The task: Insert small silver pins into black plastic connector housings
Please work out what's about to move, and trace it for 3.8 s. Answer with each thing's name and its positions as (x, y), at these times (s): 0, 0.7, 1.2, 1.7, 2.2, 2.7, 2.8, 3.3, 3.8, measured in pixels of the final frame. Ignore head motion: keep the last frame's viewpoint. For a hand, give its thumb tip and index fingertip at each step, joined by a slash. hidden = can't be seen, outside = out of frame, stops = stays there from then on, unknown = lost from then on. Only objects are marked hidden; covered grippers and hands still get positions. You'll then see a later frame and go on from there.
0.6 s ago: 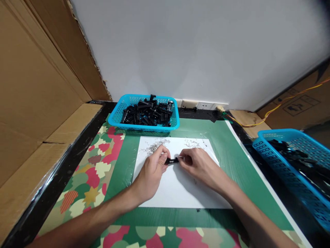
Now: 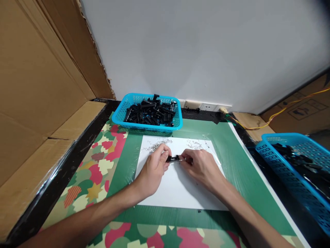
black plastic connector housing: (173, 158) (174, 162) (175, 161) (176, 161) (175, 161) (174, 162) (174, 162) (177, 159) (217, 143)
left hand: (171, 150)/(169, 159) (173, 153)/(170, 162) (173, 154)/(174, 165) (173, 157)/(175, 165) (172, 154)/(173, 166) (172, 155)/(172, 165) (171, 154)/(172, 165) (169, 152)/(172, 163) (174, 149)/(174, 143)
right hand: (187, 160)/(184, 164) (190, 149)/(186, 155) (188, 142)/(181, 146) (189, 142)/(183, 146) (187, 146)/(180, 148) (188, 148)/(182, 152) (188, 148)/(182, 152) (197, 148)/(185, 147) (236, 143)/(227, 147)

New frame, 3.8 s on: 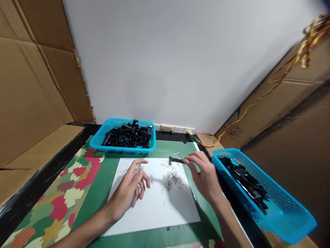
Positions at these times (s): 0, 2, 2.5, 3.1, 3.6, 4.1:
black plastic connector housing: hidden hidden hidden hidden (99, 113) (149, 175)
left hand: (144, 168)/(147, 163) (94, 137)/(98, 134) (92, 134)/(93, 134) (110, 136)/(106, 136) (106, 116)/(101, 118) (151, 171)/(150, 162)

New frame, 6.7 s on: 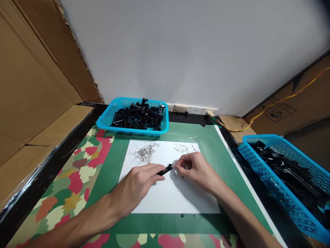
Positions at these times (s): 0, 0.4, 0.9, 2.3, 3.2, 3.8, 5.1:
black plastic connector housing: (164, 171) (166, 173) (165, 173) (166, 169) (166, 169) (167, 169) (158, 158)
thin metal insertion tool: hidden hidden hidden (177, 159) (176, 159) (190, 153) (178, 160)
left hand: (160, 175)/(167, 170) (162, 181)/(171, 176) (162, 180)/(169, 174) (162, 176)/(168, 170) (161, 175)/(167, 172) (161, 176)/(167, 172) (157, 164)/(163, 160)
right hand: (177, 167)/(177, 172) (177, 169)/(177, 173) (176, 167)/(177, 173) (180, 147)/(172, 151) (177, 150)/(172, 159) (201, 146)/(190, 145) (176, 163)/(177, 169)

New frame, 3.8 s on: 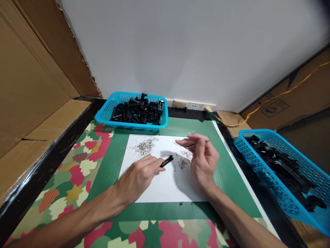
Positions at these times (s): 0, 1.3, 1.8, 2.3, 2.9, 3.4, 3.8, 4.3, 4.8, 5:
black plastic connector housing: (167, 161) (159, 150) (159, 152) (139, 131) (141, 133) (143, 134) (147, 139) (154, 144) (158, 153) (163, 172)
thin metal insertion tool: (190, 146) (177, 153) hidden hidden hidden hidden hidden (169, 160) hidden hidden
left hand: (161, 168)/(167, 165) (158, 157)/(163, 153) (159, 158)/(163, 155) (138, 136)/(140, 133) (140, 137)/(143, 137) (142, 139)/(144, 138) (146, 141)/(148, 141) (153, 148)/(154, 148) (157, 152)/(160, 154) (160, 156)/(164, 164)
right hand: (200, 139)/(189, 138) (176, 156)/(176, 162) (173, 156)/(177, 162) (167, 154)/(167, 157) (153, 151)/(152, 151) (155, 153)/(153, 156) (172, 158)/(174, 159) (172, 161)/(172, 164) (170, 162)/(171, 166) (168, 162)/(167, 165)

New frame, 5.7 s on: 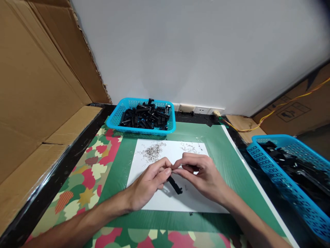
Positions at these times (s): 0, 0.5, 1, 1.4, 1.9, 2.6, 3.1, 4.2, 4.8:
black plastic connector housing: (174, 183) (174, 187) (173, 184) (173, 187) (173, 187) (177, 183) (166, 180) (170, 183) (172, 185)
thin metal insertion tool: hidden hidden hidden hidden hidden (195, 158) (186, 159) hidden hidden
left hand: (172, 168)/(170, 177) (171, 168)/(169, 177) (172, 168)/(172, 173) (172, 170)/(172, 176) (172, 169)/(171, 175) (173, 170)/(171, 172) (168, 160)/(172, 164) (170, 164)/(168, 168) (171, 166)/(170, 170)
right hand: (174, 169)/(172, 171) (174, 170)/(173, 173) (175, 167)/(174, 170) (174, 169)/(174, 169) (174, 167)/(175, 169) (182, 167)/(183, 170) (175, 166)/(175, 170) (175, 169)/(174, 171) (177, 171)/(176, 176)

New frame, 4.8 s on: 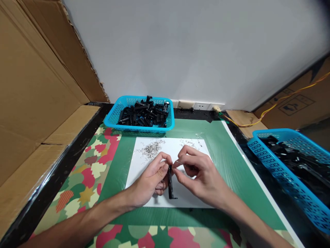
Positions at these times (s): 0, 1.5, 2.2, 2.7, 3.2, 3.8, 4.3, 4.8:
black plastic connector housing: (171, 183) (174, 167) (171, 168) stops
left hand: (170, 164)/(169, 167) (169, 170)/(170, 167) (165, 169)/(169, 170) (166, 170)/(168, 172) (166, 171)/(168, 175) (165, 171)/(169, 175) (167, 172)/(170, 176) (164, 171)/(168, 178)
right hand: (175, 169)/(174, 173) (191, 154)/(176, 150) (172, 156)/(177, 159) (168, 160)/(175, 164) (171, 156)/(177, 161) (169, 159)/(175, 165) (172, 157)/(178, 163) (171, 161)/(177, 167)

